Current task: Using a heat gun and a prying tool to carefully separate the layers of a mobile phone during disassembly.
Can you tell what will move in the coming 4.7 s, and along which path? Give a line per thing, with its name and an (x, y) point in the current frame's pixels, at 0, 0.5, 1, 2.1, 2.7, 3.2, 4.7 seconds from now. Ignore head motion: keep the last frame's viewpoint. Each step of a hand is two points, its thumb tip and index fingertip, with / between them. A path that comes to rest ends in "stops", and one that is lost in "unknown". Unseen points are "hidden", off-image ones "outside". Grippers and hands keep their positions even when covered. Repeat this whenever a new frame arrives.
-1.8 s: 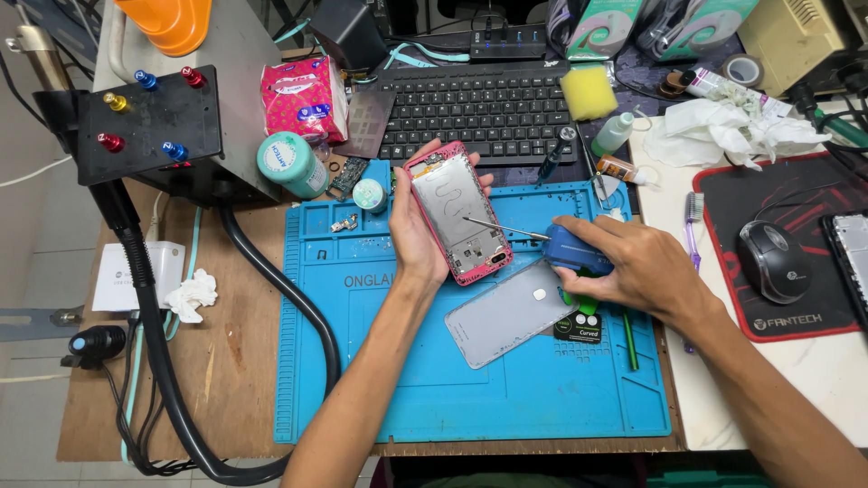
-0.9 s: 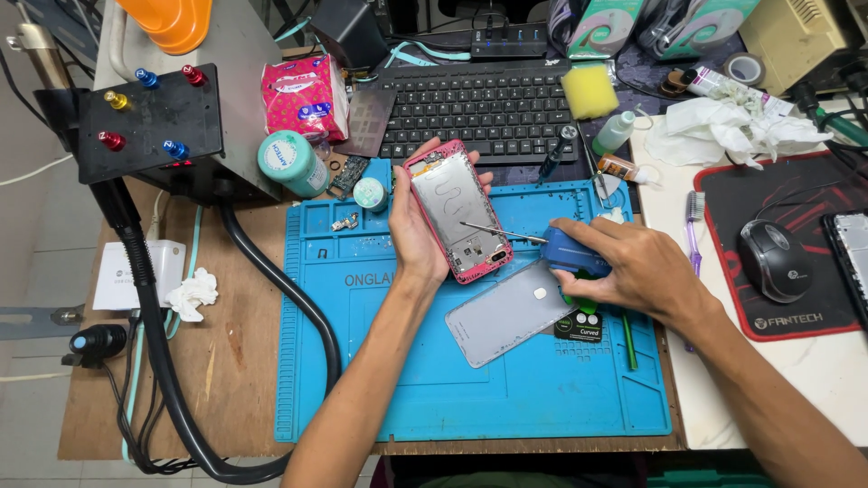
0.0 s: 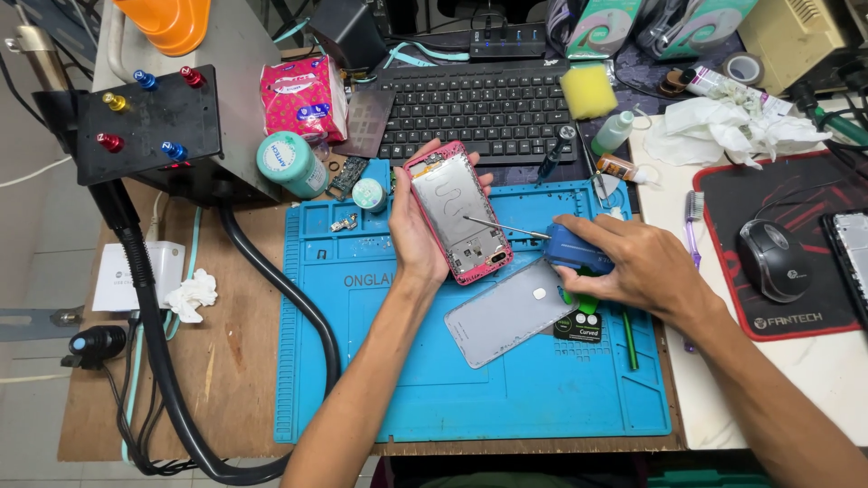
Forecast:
pink opened phone frame: (458, 213) (460, 214) (460, 214) (463, 216) (470, 219) (469, 221) (477, 225)
left hand: (398, 167)/(439, 138) (402, 168)/(442, 140) (403, 168)/(443, 139) (405, 169)/(446, 141) (415, 171)/(457, 144) (416, 172)/(459, 145) (422, 172)/(468, 150)

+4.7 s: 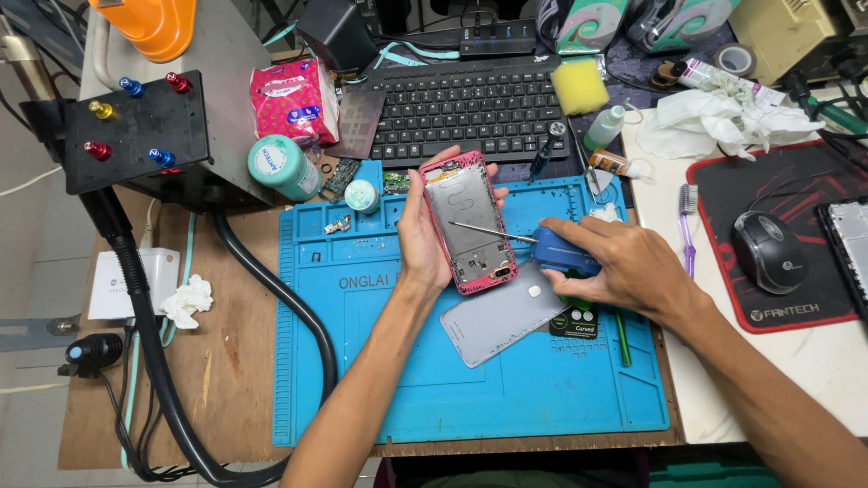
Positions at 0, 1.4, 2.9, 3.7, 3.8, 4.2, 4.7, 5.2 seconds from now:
blue prying tool with metal shaft: (564, 252) (571, 245) (567, 244) (567, 243) (569, 243) (567, 245) (567, 241) (570, 232)
right hand: (546, 273)/(545, 226) (552, 264)/(555, 218) (548, 264)/(552, 216) (548, 262)/(552, 215) (551, 261)/(554, 213) (547, 265)/(550, 218) (547, 261)/(551, 212) (548, 248)/(554, 200)

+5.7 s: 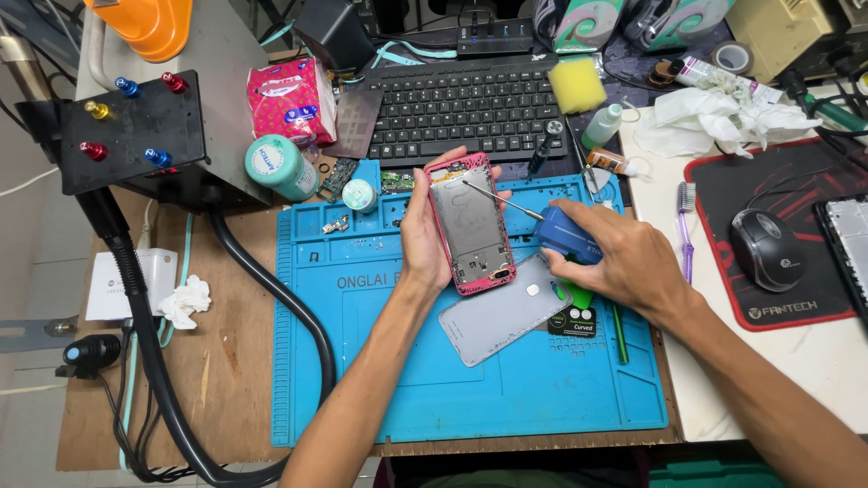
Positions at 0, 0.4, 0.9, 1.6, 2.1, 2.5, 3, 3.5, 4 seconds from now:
left hand: (418, 171)/(464, 147) (419, 170)/(466, 147) (422, 171)/(469, 148) (414, 170)/(460, 145) (414, 170)/(460, 146) (423, 171)/(469, 149) (425, 174)/(472, 152) (429, 176)/(477, 155) (431, 176)/(480, 157)

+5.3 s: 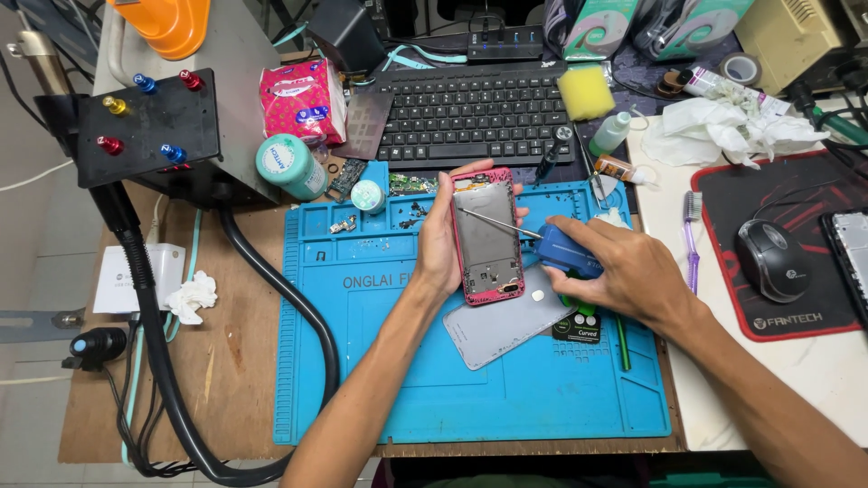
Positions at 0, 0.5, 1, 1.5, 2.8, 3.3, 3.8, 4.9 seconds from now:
pink opened phone frame: (487, 236) (474, 239) (477, 253) stops
blue prying tool with metal shaft: (567, 253) (576, 237) (572, 234) (575, 231) (580, 316) (618, 324) (637, 262) (597, 261)
left hand: (441, 176)/(489, 160) (450, 172)/(472, 165) (467, 190)/(471, 178) (473, 195)/(480, 193) (518, 399)/(501, 405) (554, 427)/(535, 441) (465, 402)/(453, 409) (394, 210)/(404, 209)
right hand: (547, 271)/(553, 223) (558, 257)/(561, 207) (555, 257)/(560, 201) (559, 253)/(563, 198) (542, 311)/(564, 278) (566, 320)/(614, 274) (595, 273)/(634, 231) (568, 282)/(585, 237)

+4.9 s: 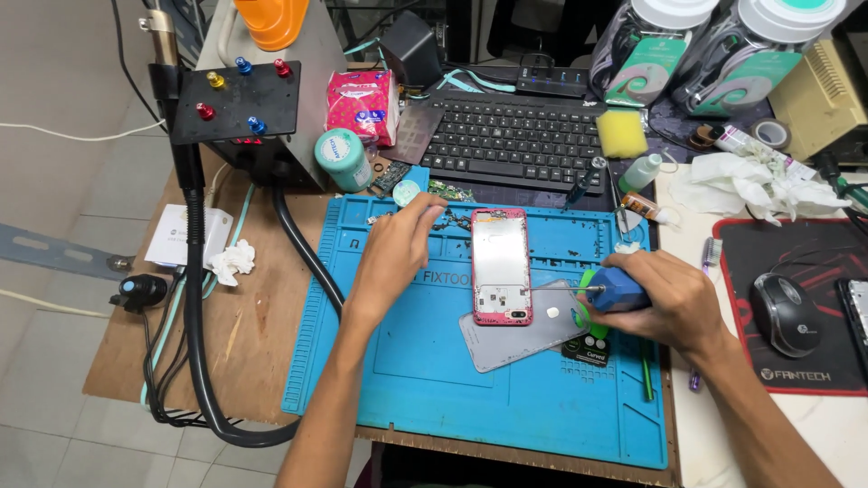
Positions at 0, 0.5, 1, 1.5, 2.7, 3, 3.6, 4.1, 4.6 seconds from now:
blue prying tool with metal shaft: (617, 290) (578, 298) (576, 294) (581, 290) (594, 270) (590, 264) (614, 250) (601, 256) (583, 260)
black heat gun with hose: (168, 84) (168, 84) (168, 84) (174, 101) (266, 178) (295, 193) (427, 215) (436, 164) (411, 143)
left hand: (437, 210)/(445, 212) (250, 202)/(248, 187) (172, 194)/(218, 179) (180, 190)/(210, 174) (165, 246)/(196, 217) (182, 261)/(242, 204) (401, 194)/(392, 203) (411, 82)/(418, 140) (409, 62)/(392, 113)
right hand: (586, 307)/(609, 265) (567, 325)/(569, 267) (563, 324)/(567, 274) (567, 320)/(572, 267) (565, 293)/(586, 246) (561, 287)/(585, 237) (582, 266)/(615, 225) (574, 272)/(604, 233) (553, 275)/(573, 230)

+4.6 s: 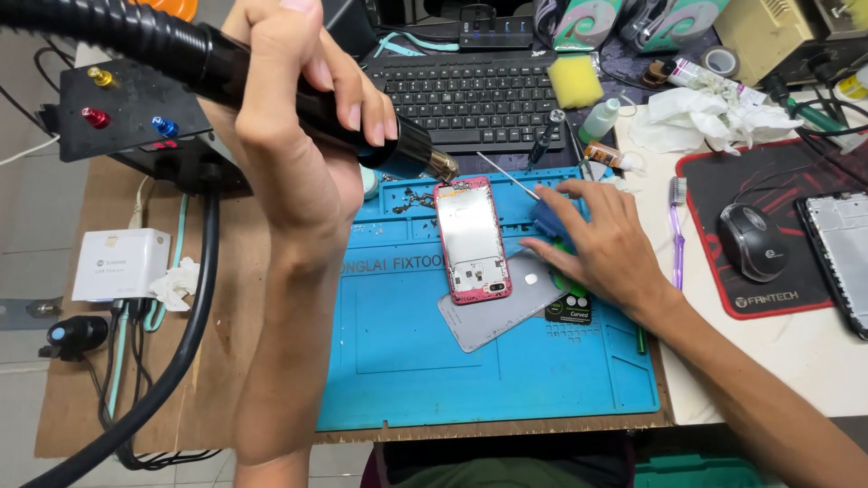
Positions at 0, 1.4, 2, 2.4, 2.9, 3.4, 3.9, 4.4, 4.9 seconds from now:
blue prying tool with metal shaft: (552, 221) (554, 223) (561, 249) (570, 269) (569, 271) (567, 275) (566, 274) (561, 274) (556, 274)
black heat gun with hose: (339, 122) (417, 136) (397, 126) (416, 134) (414, 136) (412, 134) (427, 140) (392, 122) (393, 126)
left hand: (310, 18)/(305, 88) (452, 56)/(420, 130) (427, 45)/(402, 115) (447, 59)/(421, 127) (455, 64)/(420, 132) (451, 61)/(418, 128) (467, 72)/(432, 133) (428, 53)/(395, 116) (428, 52)/(396, 118)
right hand: (524, 242)/(539, 191) (531, 239)/(540, 188) (548, 250)/(561, 259) (547, 265)/(555, 246) (545, 268)/(559, 264) (546, 269)/(551, 252) (544, 269)/(554, 243) (539, 270)/(545, 249) (531, 271)/(565, 281)

